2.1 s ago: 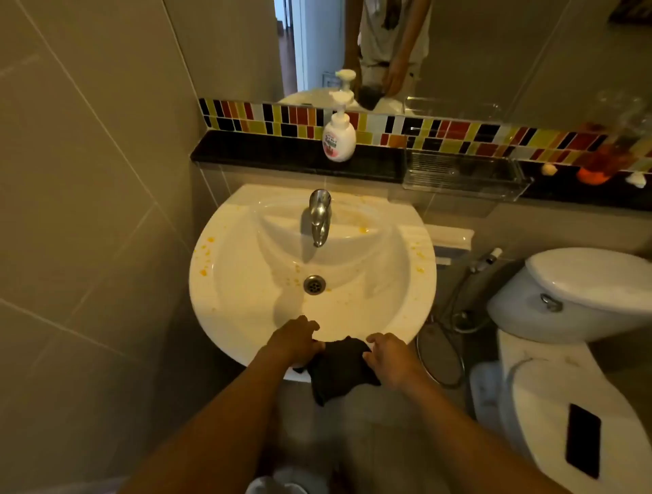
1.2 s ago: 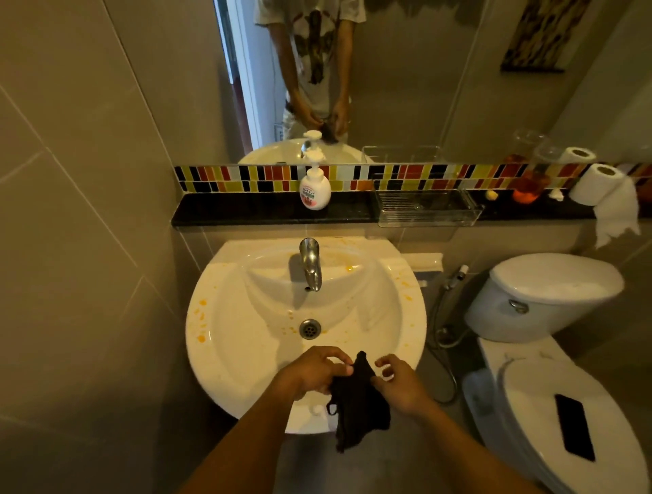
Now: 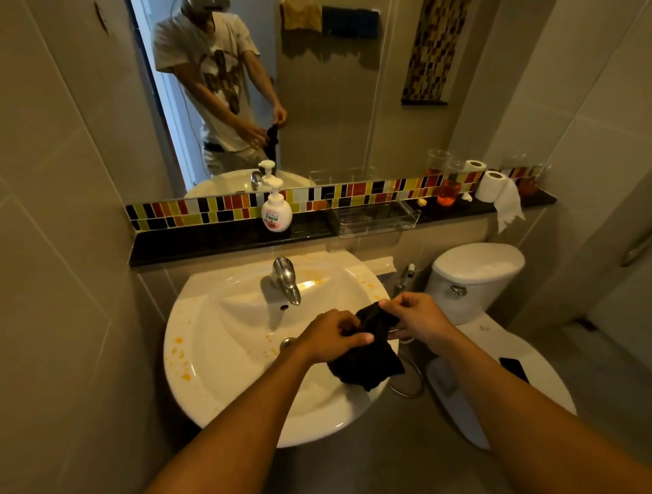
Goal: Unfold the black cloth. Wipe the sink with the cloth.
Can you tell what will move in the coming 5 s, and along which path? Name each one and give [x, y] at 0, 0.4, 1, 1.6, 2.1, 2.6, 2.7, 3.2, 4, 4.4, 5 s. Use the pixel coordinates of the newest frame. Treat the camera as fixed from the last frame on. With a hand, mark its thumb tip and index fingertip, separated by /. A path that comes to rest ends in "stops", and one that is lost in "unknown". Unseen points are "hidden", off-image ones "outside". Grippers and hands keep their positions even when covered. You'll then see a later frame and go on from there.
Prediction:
black cloth: [369, 353] [373, 332] [403, 378] [375, 368] [369, 375] [370, 347] [371, 332] [350, 283] [354, 284] [348, 269] [334, 268]
left hand: [371, 334]/[363, 325] [361, 301]/[359, 302] [358, 357]/[357, 356] [348, 343]/[345, 329] [328, 290]/[318, 275] [294, 264]/[283, 260] [295, 266]/[285, 261] [293, 263]/[284, 262] [295, 265]/[286, 262] [294, 261]/[285, 259] [294, 260]/[287, 261]
right hand: [380, 302]/[383, 312] [388, 289]/[385, 299] [452, 387]/[454, 387] [432, 352]/[433, 340] [362, 364]/[383, 339] [370, 341]/[383, 315] [372, 323]/[380, 299] [340, 268]/[337, 253] [350, 267]/[347, 255] [325, 266]/[319, 254] [298, 278]/[290, 266]

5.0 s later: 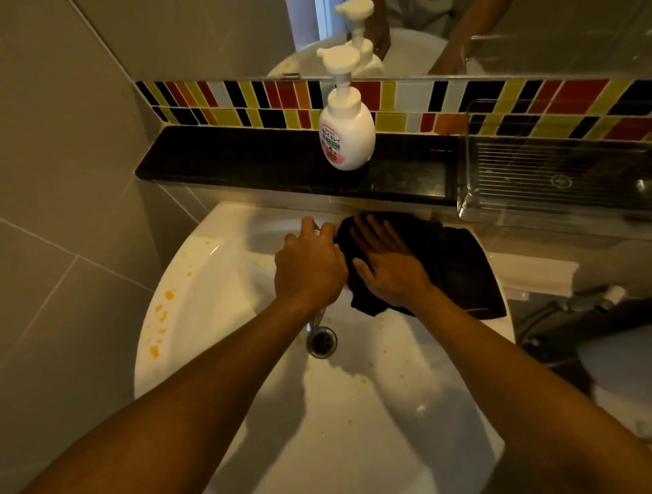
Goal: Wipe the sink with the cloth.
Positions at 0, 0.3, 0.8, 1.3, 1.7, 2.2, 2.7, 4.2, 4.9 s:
black cloth: [428, 263] [439, 282] [427, 277] [410, 295] [410, 298] [389, 270] [367, 269] [360, 295] [390, 271]
right hand: [354, 261]/[354, 232] [432, 287]/[429, 253] [338, 277]/[343, 248] [323, 278]/[341, 248] [358, 270]/[356, 246] [358, 219]/[358, 212] [328, 232]/[323, 216] [323, 316]/[320, 295] [350, 264]/[345, 231]

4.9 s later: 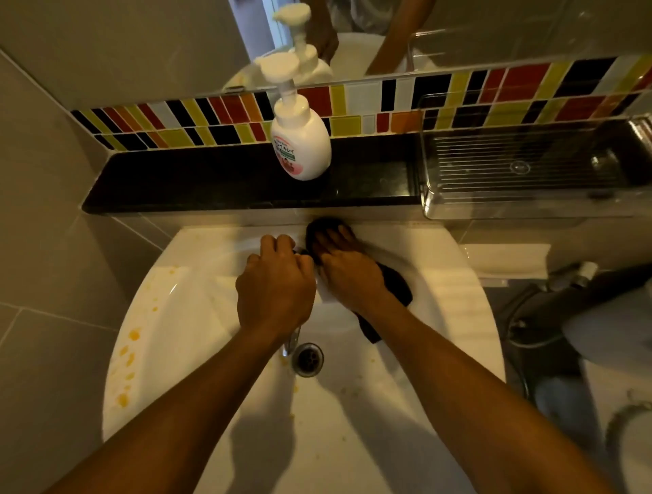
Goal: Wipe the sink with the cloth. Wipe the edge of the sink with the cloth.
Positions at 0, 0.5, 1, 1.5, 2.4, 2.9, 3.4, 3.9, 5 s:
black cloth: [367, 277] [419, 336] [436, 466] outside outside outside outside [121, 491] [144, 306]
left hand: [300, 250]/[291, 245] [299, 249]/[290, 250] [310, 280]/[285, 245] outside/[405, 457] outside outside outside [69, 490]/[81, 485] [105, 376]/[109, 361]
right hand: [325, 275]/[315, 242] [433, 307]/[452, 265] [472, 469]/[474, 435] outside/[485, 422] outside outside outside/[110, 489] [91, 493]/[89, 444] [121, 314]/[129, 286]

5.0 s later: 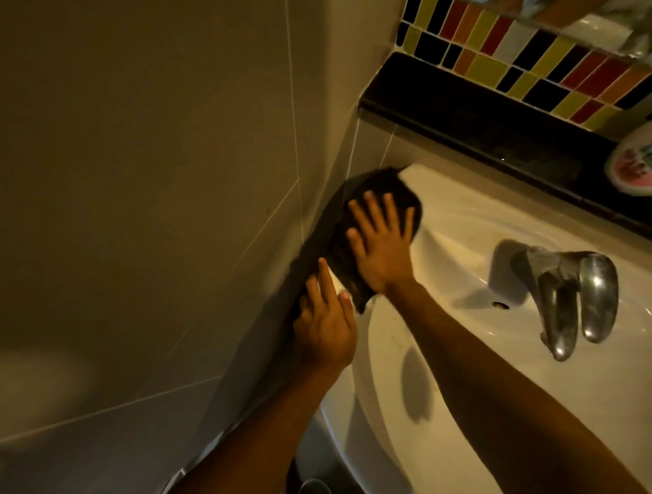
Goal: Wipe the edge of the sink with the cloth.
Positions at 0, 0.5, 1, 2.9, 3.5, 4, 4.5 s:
black cloth: [372, 229] [442, 223] [442, 227] hidden [442, 276] [395, 275] [347, 362]
left hand: [345, 284]/[324, 265] [349, 296]/[321, 267] [352, 305]/[326, 276] unknown
right hand: [355, 228]/[358, 201] [468, 240]/[499, 222] [461, 232]/[507, 230] unknown

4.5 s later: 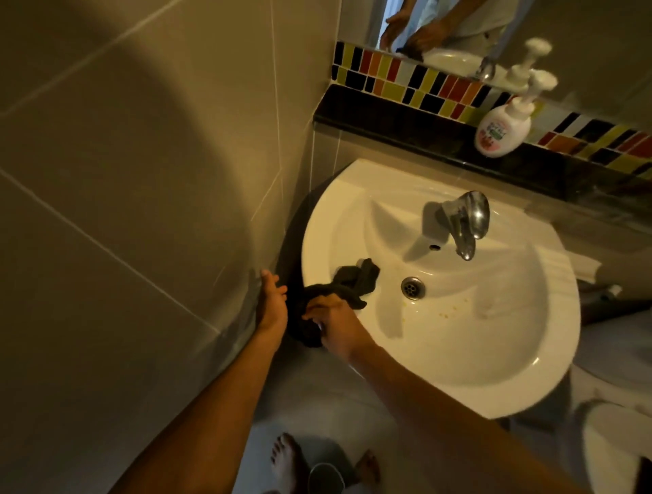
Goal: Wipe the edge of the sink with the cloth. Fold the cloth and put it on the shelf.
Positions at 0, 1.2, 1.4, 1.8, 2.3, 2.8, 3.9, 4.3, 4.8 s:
black cloth: [334, 295] [500, 245] [557, 240] [629, 230] outside outside outside outside outside
left hand: [261, 272]/[277, 275] [560, 180]/[560, 182] outside outside [644, 130]/[617, 153] outside outside outside outside
right hand: [314, 336]/[305, 324] [580, 180]/[538, 177] outside/[633, 163] outside outside outside outside outside outside

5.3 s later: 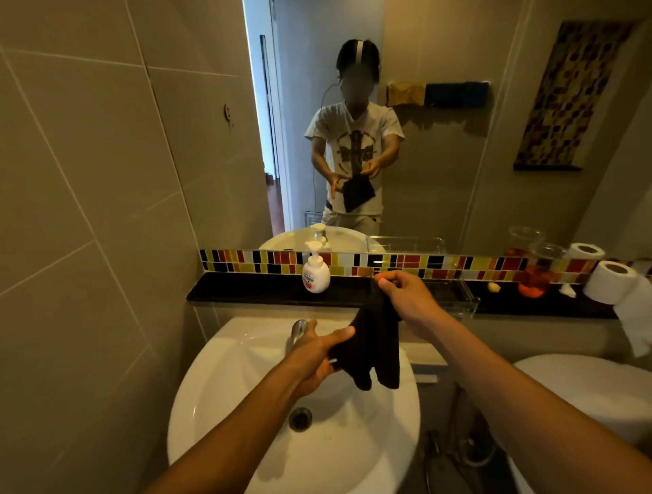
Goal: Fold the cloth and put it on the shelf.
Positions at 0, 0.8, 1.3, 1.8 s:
black cloth: [372, 341] [407, 343] [421, 279] [414, 248]
left hand: [355, 333]/[322, 319] [394, 310]/[389, 309] [401, 253]/[400, 255] [395, 229]/[395, 231]
right hand: [382, 279]/[372, 275] [439, 324]/[435, 324] [448, 260]/[447, 263] [437, 231]/[437, 234]

